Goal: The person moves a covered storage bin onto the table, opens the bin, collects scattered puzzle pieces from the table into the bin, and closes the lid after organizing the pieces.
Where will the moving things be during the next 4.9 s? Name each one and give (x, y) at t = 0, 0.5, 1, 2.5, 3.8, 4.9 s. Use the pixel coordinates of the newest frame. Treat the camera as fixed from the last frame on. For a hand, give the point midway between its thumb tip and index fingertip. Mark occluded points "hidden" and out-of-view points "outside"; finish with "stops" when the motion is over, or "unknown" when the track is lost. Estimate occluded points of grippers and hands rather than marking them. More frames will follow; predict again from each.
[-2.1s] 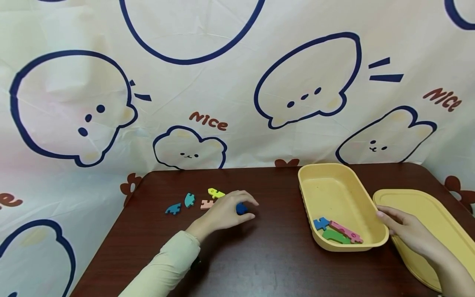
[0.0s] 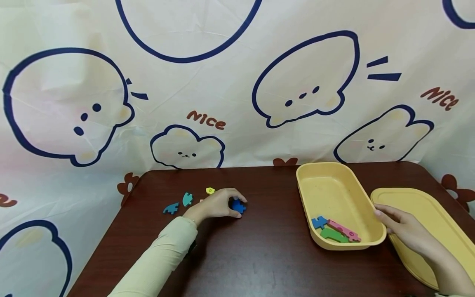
blue rounded puzzle piece: (238, 206) (239, 206) (238, 205) (247, 204) (268, 200) (279, 204)
left hand: (240, 209) (239, 209) (239, 208) (247, 206) (268, 202) (280, 207)

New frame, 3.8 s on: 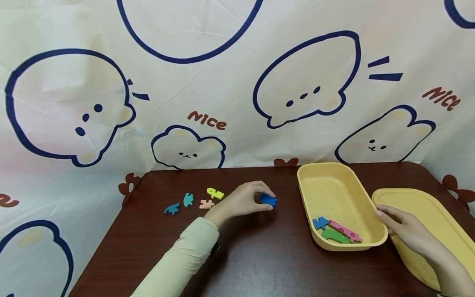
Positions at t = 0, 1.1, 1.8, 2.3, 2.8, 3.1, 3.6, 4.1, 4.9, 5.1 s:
blue rounded puzzle piece: (269, 200) (280, 204) (293, 207) (300, 207) (312, 206) (316, 206) (322, 206) stops
left hand: (269, 203) (281, 207) (294, 211) (302, 211) (313, 209) (318, 209) (323, 209) (326, 208) stops

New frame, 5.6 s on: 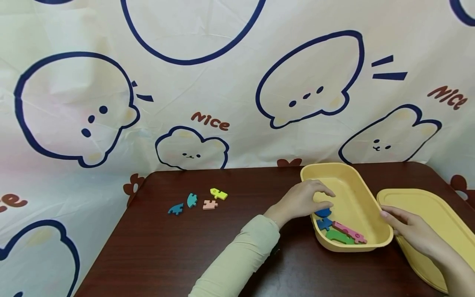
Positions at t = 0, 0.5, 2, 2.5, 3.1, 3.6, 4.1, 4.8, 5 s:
left hand: (329, 202) (323, 196) (268, 201) (254, 205) (234, 207) (219, 204) (207, 202) (191, 200) (188, 200)

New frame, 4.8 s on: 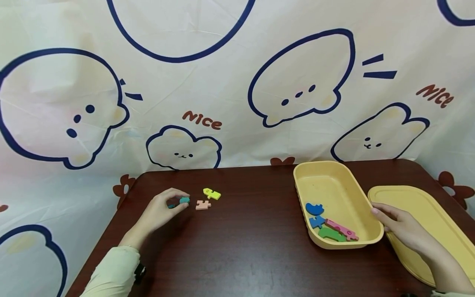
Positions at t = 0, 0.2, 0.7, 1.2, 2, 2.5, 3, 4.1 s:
left hand: (184, 201) (180, 201) (175, 205) (173, 205) (173, 208) (172, 209) (172, 208) (179, 203)

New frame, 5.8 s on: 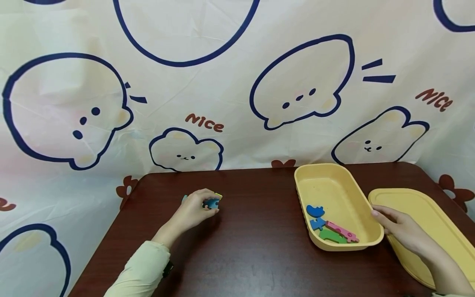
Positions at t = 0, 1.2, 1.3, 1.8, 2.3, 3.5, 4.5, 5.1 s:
dark teal puzzle piece: (212, 203) (248, 193) (251, 193) (262, 193) (272, 194) (298, 189) (313, 187) (313, 188)
left hand: (215, 204) (252, 195) (255, 194) (266, 195) (276, 196) (301, 191) (316, 188) (317, 190)

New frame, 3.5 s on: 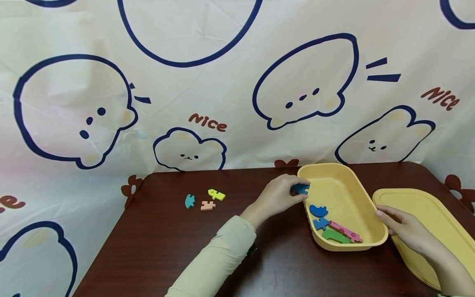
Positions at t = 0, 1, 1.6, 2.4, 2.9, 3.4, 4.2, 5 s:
dark teal puzzle piece: (301, 189) (316, 187) (316, 188) (314, 202) stops
left hand: (304, 190) (319, 188) (321, 189) (320, 190) (316, 189) (302, 192) (278, 199) (256, 205)

